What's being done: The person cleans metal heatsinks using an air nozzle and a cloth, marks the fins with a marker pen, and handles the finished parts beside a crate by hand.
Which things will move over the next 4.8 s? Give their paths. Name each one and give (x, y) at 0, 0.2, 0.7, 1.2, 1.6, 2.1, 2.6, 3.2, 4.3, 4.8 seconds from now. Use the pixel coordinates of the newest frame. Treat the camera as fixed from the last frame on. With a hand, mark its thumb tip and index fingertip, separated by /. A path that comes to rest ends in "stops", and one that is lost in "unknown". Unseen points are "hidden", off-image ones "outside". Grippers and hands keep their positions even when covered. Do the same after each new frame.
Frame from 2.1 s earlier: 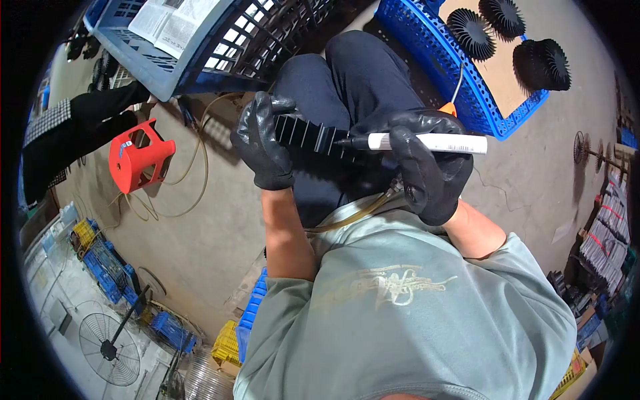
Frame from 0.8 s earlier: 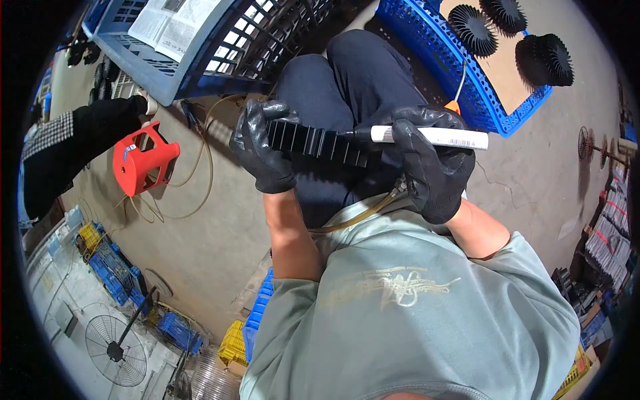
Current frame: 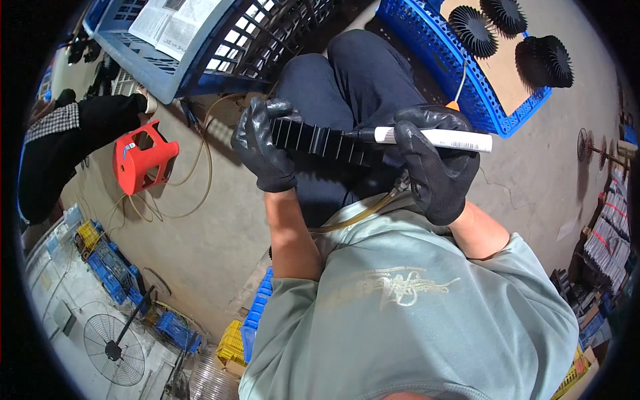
black round finned heatsink: (320, 141) (315, 142) (300, 141) (291, 141) (302, 178) (317, 211) (334, 207) (349, 128) (274, 45) hidden
white marker pen: (420, 137) (436, 135) (428, 129) (425, 129) (413, 114) (372, 102) (370, 106) (536, 110) (522, 108) (522, 108)
left hand: (253, 108)/(282, 108) (248, 109)/(274, 109) (230, 118)/(258, 113) (222, 125)/(249, 116) (224, 139)/(260, 135) (271, 167)/(306, 159) (313, 155)/(334, 151) (280, 77)/(293, 82) (158, 36)/(219, 22) (136, 46)/(110, 66)
right hand: (404, 134)/(410, 119) (413, 132)/(420, 117) (411, 131)/(410, 115) (405, 128)/(408, 115) (401, 113)/(398, 96) (361, 115)/(342, 95) (355, 121)/(349, 107) (530, 103)/(529, 110) (349, 90)/outside unknown

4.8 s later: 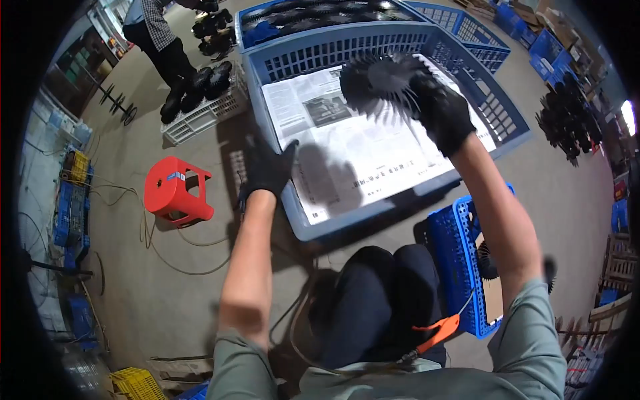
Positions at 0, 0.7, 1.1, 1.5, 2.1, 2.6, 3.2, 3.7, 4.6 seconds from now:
black round finned heatsink: (382, 85) (284, 92) (290, 91) stops
black round finned heatsink: (487, 260) (487, 260) (487, 260) (487, 260) (487, 260) (490, 256) (508, 263) (387, 281) (227, 300)
orange air nozzle gun with hose: (441, 331) (441, 331) (441, 331) (441, 331) (441, 331) (441, 331) (441, 331) (441, 331) (379, 294)
left hand: (294, 146)/(258, 129) (287, 148)/(278, 127) (289, 151)/(280, 130) (273, 138)/(268, 129) (446, 270)/(443, 245) (471, 269)/(471, 257) (462, 285)/(457, 267) (364, 305)/(375, 289) (222, 336)/(213, 312)
right hand: (415, 100)/(409, 85) (298, 84)/(303, 91) (296, 82)/(308, 70) (520, 182)/(521, 172) (499, 263)/(505, 271) (501, 263)/(504, 270) (526, 289)/(525, 276) (458, 316)/(454, 315) (380, 335)/(365, 327)

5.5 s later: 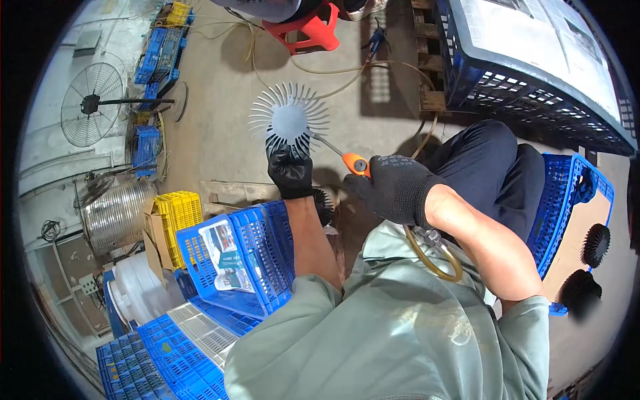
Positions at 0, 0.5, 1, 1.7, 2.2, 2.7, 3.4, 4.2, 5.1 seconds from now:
black round finned heatsink: (289, 121) (299, 121) (307, 126) (314, 122) (316, 120) (376, 113) (520, 135) (520, 86) (510, 82)
orange air nozzle gun with hose: (357, 165) (358, 140) (359, 136) (342, 158) (398, 135) (583, 261) (581, 277) stops
blue cloth: (585, 186) (585, 186) (585, 186) (585, 186) (585, 186) (585, 186) (585, 184) (564, 68) (592, 199)
left hand: (281, 149)/(276, 125) (288, 148)/(286, 126) (298, 153)/(293, 136) (297, 150)/(295, 130) (310, 148)/(304, 129) (359, 113)/(381, 93) (511, 138)/(517, 124) (507, 88)/(513, 73) (497, 91)/(505, 76)
right hand: (352, 184)/(370, 185) (351, 163)/(363, 163) (355, 165)/(354, 160) (342, 182)/(348, 182) (382, 166)/(371, 158) (548, 249)/(538, 249) (590, 183)/(595, 182) (577, 85)/(582, 81) (600, 207)/(609, 214)

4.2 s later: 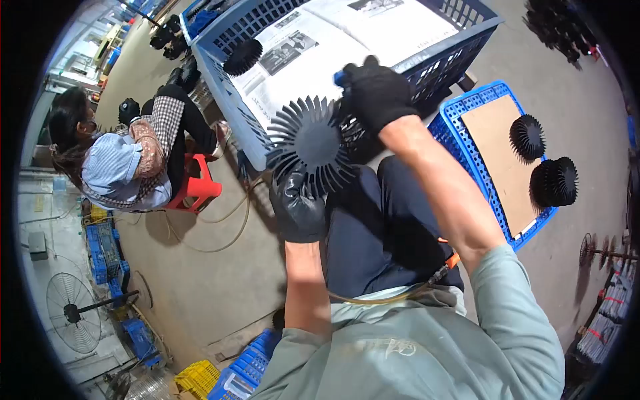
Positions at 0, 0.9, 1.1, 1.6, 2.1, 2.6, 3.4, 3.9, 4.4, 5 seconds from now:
black round finned heatsink: (316, 145) (311, 150) (314, 152) (312, 165) (207, 274) (199, 300) (194, 297) (198, 293) (202, 281) (290, 257)
orange air nozzle gun with hose: (452, 260) (452, 260) (452, 260) (458, 254) (261, 280) (191, 344) (201, 358) (198, 360) (228, 311) (327, 224)
blue cloth: (343, 78) (484, 120) (479, 130) stops
left hand: (294, 173)/(293, 153) (294, 179)/(292, 160) (308, 185)/(304, 169) (308, 194)/(306, 183) (209, 299)/(202, 292) (210, 321)/(195, 314) (204, 321)/(189, 309) (206, 314)/(195, 303) (211, 302)/(196, 292) (264, 285)/(259, 274)
right hand: (344, 94)/(347, 83) (489, 125)/(504, 116) (500, 203)/(510, 192) (453, 249)/(456, 251) (368, 244)/(346, 224) (238, 334)/(251, 326) (259, 336)/(278, 330) (252, 345)/(270, 338) (327, 263)/(329, 264) (332, 253)/(319, 238)

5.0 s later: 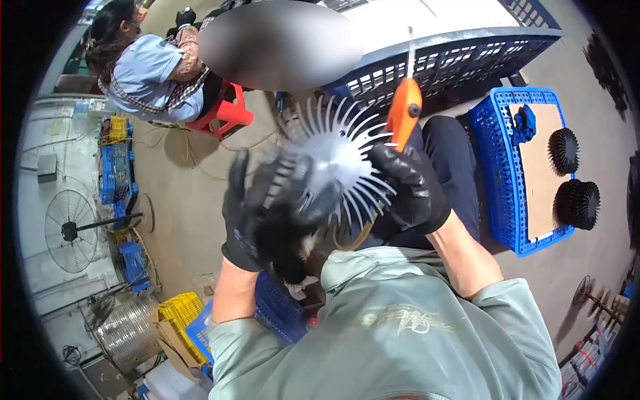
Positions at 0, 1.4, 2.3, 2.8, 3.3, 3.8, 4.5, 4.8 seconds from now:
black round finned heatsink: (335, 162) (167, 218) (190, 209) (193, 209) (192, 215) (201, 212) stops
orange air nozzle gun with hose: (404, 112) (219, 245) (210, 239) (219, 221) (221, 209) (209, 234) (221, 217) (225, 209)
left hand: (296, 189)/(298, 168) (177, 235)/(158, 231) (196, 233)/(183, 221) (203, 234)/(185, 219) (198, 239)/(181, 226) (211, 238)/(192, 225) (205, 234)/(191, 223) (202, 237)/(185, 224)
right hand: (378, 172)/(369, 152) (227, 260)/(242, 243) (224, 258)/(238, 238) (230, 238)/(251, 223) (231, 224)/(257, 215) (225, 251)/(247, 241) (243, 235)/(246, 226) (251, 227)/(244, 218)

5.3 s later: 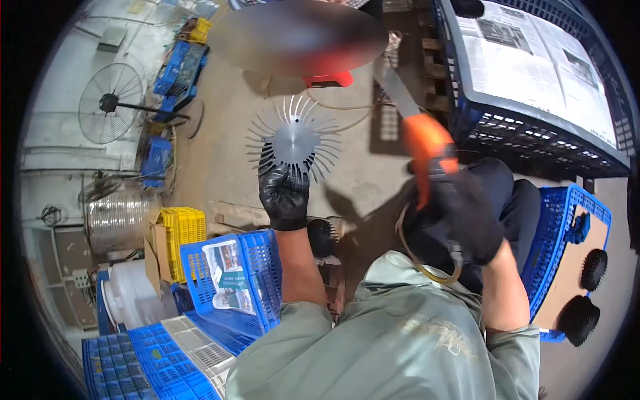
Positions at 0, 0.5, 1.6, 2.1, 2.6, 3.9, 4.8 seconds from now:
black round finned heatsink: (293, 142) (450, 172) (475, 204) (471, 202) (469, 198) (452, 193) (495, 202)
orange air nozzle gun with hose: (428, 148) (523, 290) (552, 280) stops
left hand: (282, 171)/(276, 144) (416, 188)/(426, 167) (459, 221)/(467, 201) (455, 221)/(463, 205) (443, 204)/(452, 185) (427, 202)/(433, 182) (448, 200)/(461, 188)
right hand: (443, 179)/(427, 176) (536, 291)/(531, 307) (477, 221)/(486, 186) (494, 213)/(508, 177) (513, 229)/(520, 208) (521, 228)/(528, 209) (519, 233)/(523, 213)

